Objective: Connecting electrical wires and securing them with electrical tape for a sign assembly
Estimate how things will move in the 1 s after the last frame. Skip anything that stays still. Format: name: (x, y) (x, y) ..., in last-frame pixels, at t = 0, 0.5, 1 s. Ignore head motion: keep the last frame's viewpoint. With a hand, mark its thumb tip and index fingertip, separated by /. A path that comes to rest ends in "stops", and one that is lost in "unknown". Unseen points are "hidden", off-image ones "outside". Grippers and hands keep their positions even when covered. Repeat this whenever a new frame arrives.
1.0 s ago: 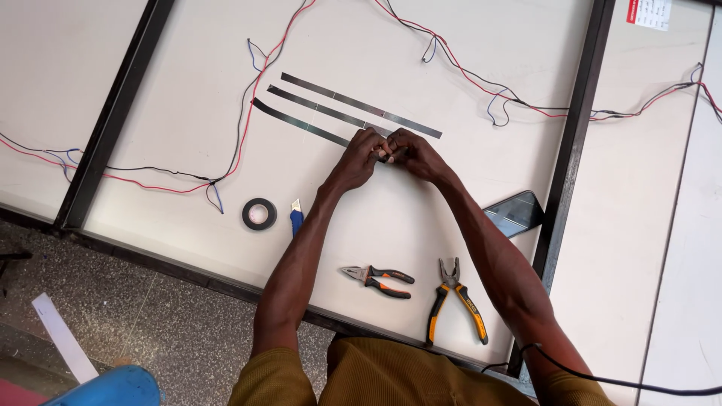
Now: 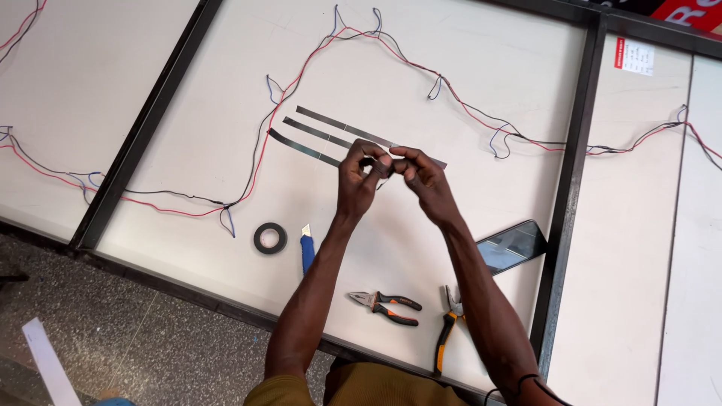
short piece of black electrical tape: (384, 171) (459, 163) hidden
left hand: (387, 155)/(384, 155) (415, 138)/(417, 142) (507, 127)/(507, 116)
right hand: (405, 170)/(391, 149) (460, 153)/(458, 157) (513, 133)/(508, 138)

